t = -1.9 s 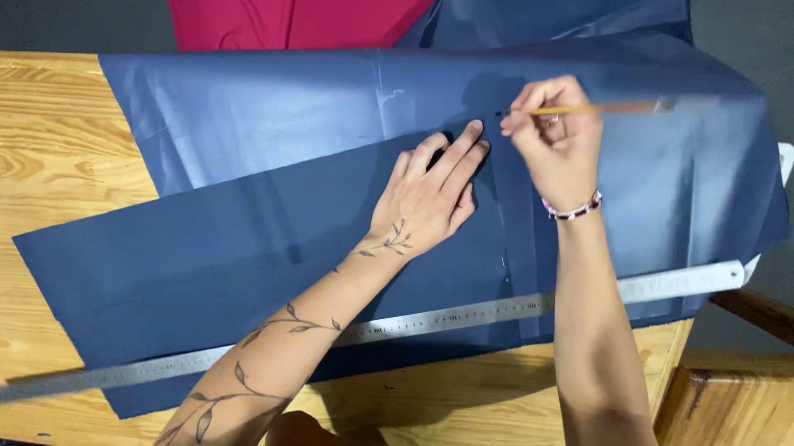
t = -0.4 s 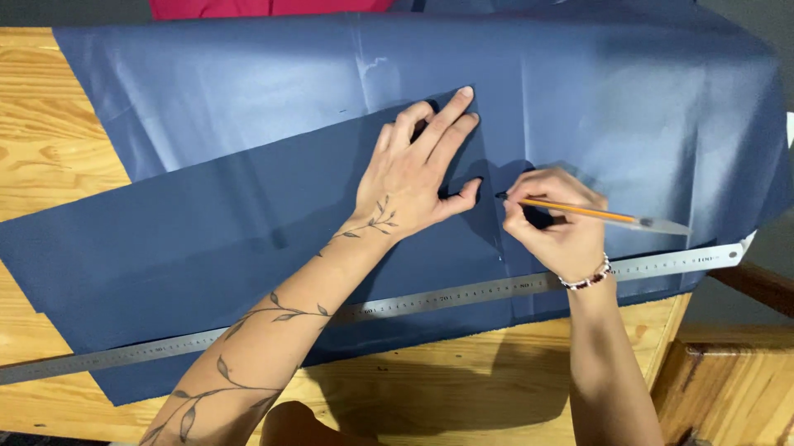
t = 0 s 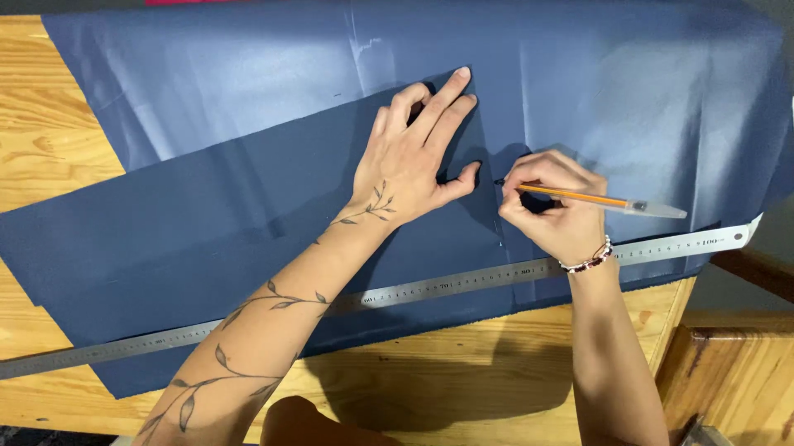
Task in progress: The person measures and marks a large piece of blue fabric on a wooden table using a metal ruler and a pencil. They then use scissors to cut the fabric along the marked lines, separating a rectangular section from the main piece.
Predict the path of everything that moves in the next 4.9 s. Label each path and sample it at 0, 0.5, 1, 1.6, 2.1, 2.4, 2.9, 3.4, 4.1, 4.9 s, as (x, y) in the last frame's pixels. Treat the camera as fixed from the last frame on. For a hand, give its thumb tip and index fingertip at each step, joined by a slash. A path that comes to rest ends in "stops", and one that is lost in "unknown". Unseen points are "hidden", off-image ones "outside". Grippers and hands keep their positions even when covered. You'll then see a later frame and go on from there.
orange pen with clear cap: (588, 198) (575, 209) (533, 303) (555, 356) (705, 334) (591, 396) (483, 428) (509, 405) (528, 304) (499, 342)
long metal ruler: (397, 295) (397, 295) (397, 295) (404, 319) (364, 266) (381, 208) (435, 255) (474, 246) (487, 245) (488, 246)
large blue fabric sheet: (391, 161) (391, 161) (385, 185) (383, 193) (388, 198) stops
left hand: (472, 164)/(468, 100) (477, 168)/(467, 104) (281, 206)/(226, 130) (169, 383)/(180, 282) (187, 308)/(156, 329) (11, 116)/outside (300, 13)/outside (478, 194)/(441, 102) (499, 238)/(483, 113) (500, 234)/(474, 109)
right hand: (511, 186)/(508, 192) (551, 181)/(540, 192) (501, 278)/(516, 250) (524, 308)/(524, 312) (681, 263)/(684, 265) (567, 313)/(583, 305) (497, 379)/(500, 373) (518, 372)/(528, 370) (514, 279)/(531, 252) (496, 310)/(520, 298)

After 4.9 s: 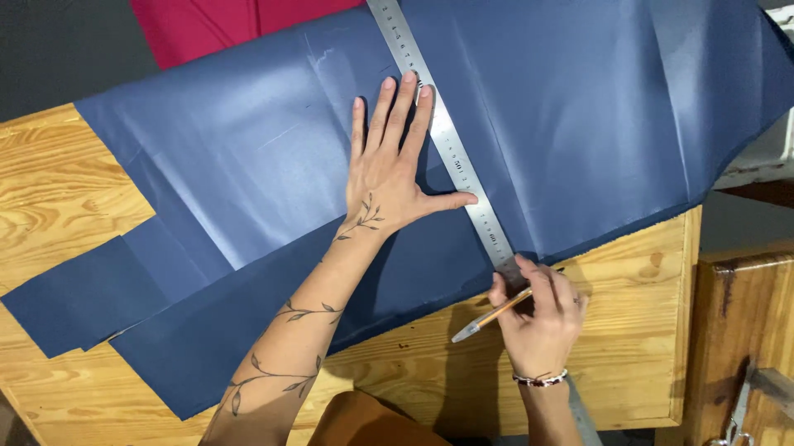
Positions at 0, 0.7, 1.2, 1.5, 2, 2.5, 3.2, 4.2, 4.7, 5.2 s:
orange pen with clear cap: (506, 306) (508, 304) (509, 302) (508, 301) (509, 300) (556, 195) (500, 153) (560, 284) (540, 289) (536, 302)
long metal ruler: (483, 218) (483, 218) (483, 219) (481, 219) (483, 219) (483, 218) (480, 205) (477, 230) (475, 211) (473, 235)
left hand: (482, 201)/(426, 89) (481, 198)/(424, 90) (463, 165)/(426, 93) (465, 166)/(429, 93) (469, 168)/(430, 93) (469, 169)/(428, 90) (470, 168)/(430, 90) (437, 155)/(418, 129) (389, 254)/(348, 196) (368, 289)/(343, 225)
right hand: (498, 276)/(519, 259) (498, 274)/(517, 258) (501, 273)/(517, 259) (498, 273)/(514, 262) (502, 273)/(514, 261) (551, 191)/(553, 182) (471, 147)/(466, 156) (538, 297)/(546, 311) (504, 309)/(532, 321) (504, 314)/(516, 325)

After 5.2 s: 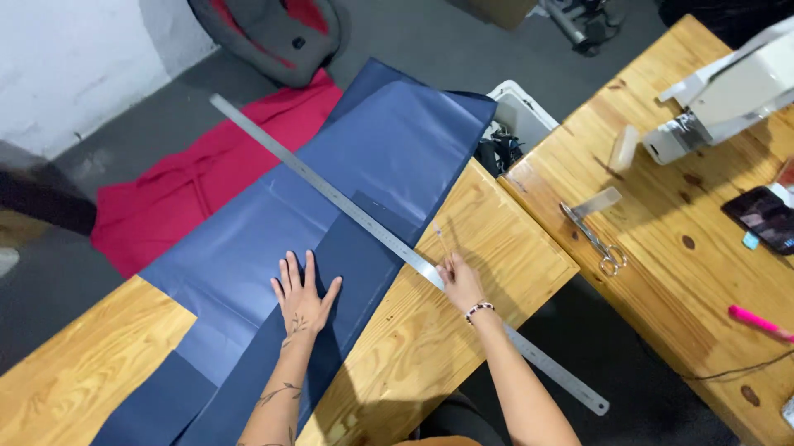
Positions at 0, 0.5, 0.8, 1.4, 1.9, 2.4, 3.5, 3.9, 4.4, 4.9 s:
orange pen with clear cap: (445, 250) (504, 241) (494, 231) (503, 225) stops
long metal ruler: (397, 245) (459, 231) (447, 211) (451, 203) stops
metal scissors: (594, 242) (594, 242) (594, 242) (594, 242) (599, 249) (510, 272) (459, 251) (454, 247) (456, 241) (446, 241)
left hand: (340, 279)/(310, 253) (345, 288)/(306, 255) (330, 273)/(293, 248) (345, 251)/(303, 236) (353, 252)/(306, 240) (340, 255)/(305, 238) (337, 249)/(306, 237) stops
right hand: (436, 269)/(446, 272) (490, 260)/(502, 263) (495, 249)/(509, 246) (619, 280)/(617, 258) (618, 264)/(633, 263) (499, 288)/(511, 275) (468, 275)/(480, 275) (468, 272)/(487, 265) (471, 260)/(492, 255) (458, 266)/(479, 258)

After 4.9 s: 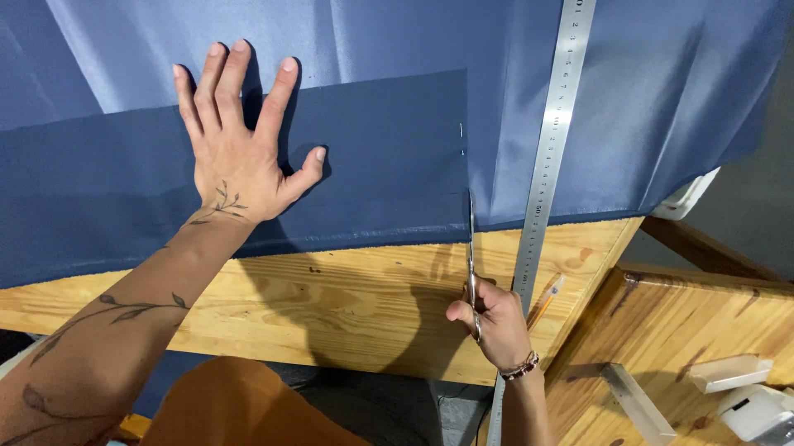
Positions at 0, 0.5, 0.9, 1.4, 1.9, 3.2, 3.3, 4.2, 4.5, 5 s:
metal scissors: (473, 270) (472, 259) (474, 240) (474, 219) (477, 202) (480, 153) (480, 151) (482, 110) (481, 74) (483, 38)
right hand: (447, 308)/(476, 314) (444, 295)/(472, 304) (450, 283)/(467, 292) (446, 263)/(456, 276) (446, 247)/(460, 259) (447, 206)/(462, 222) (449, 204)/(465, 215) (447, 164)/(467, 188) (446, 133)/(472, 164) (449, 99)/(491, 135)

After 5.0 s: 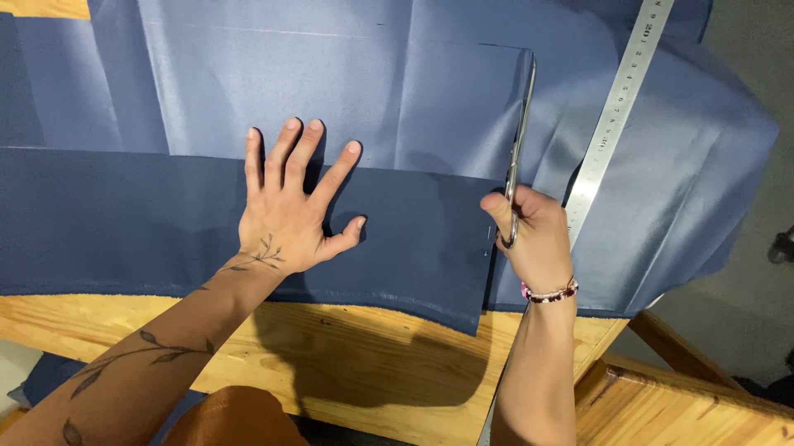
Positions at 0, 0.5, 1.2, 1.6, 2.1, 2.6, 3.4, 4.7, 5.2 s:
metal scissors: (519, 149) (521, 147) (529, 153) (632, 91) (639, 71) (636, 76) (620, 69) (571, 55) (542, 53)
right hand: (485, 195)/(514, 229) (483, 190)/(500, 220) (506, 211)/(513, 228) (653, 129)/(684, 135) (691, 97)/(728, 84) (677, 114)/(718, 104) (654, 108)/(700, 93) (625, 82)/(649, 81) (573, 91)/(624, 62)

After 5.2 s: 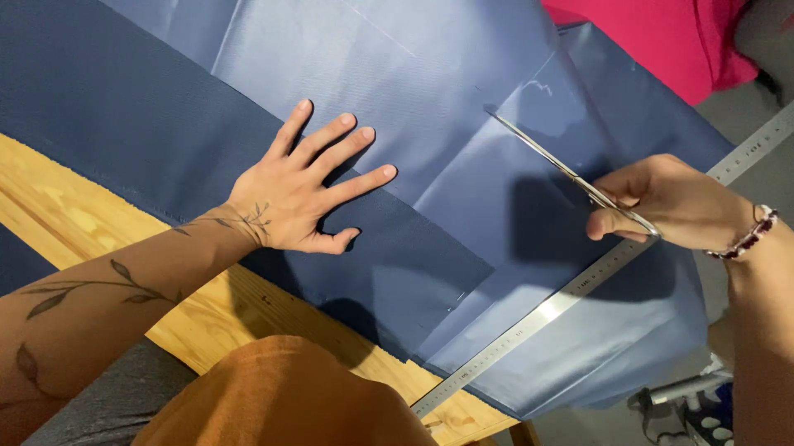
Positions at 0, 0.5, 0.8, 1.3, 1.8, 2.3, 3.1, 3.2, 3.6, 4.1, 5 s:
metal scissors: (577, 181) (565, 167) (546, 155) (528, 139) (508, 122) (486, 106) (454, 79) (447, 75) (424, 61) (384, 32) outside
left hand: (360, 233)/(393, 170) (357, 231)/(391, 168) (356, 230)/(388, 166) (352, 229)/(387, 165) (346, 227)/(380, 163) (344, 232)/(375, 165) (340, 230)/(371, 163) (340, 232)/(371, 163) (340, 234)/(371, 163) (334, 233)/(367, 163) (324, 225)/(354, 155)
right hand: (583, 227)/(634, 232) (563, 219)/(622, 219) (559, 209)/(605, 207) (535, 194)/(586, 190) (520, 183)/(539, 184) (495, 167)/(557, 133) (472, 139)/(524, 106) (461, 141)/(517, 105) (435, 125)/(494, 103) (396, 100)/(457, 80) (345, 56)/(406, 55)

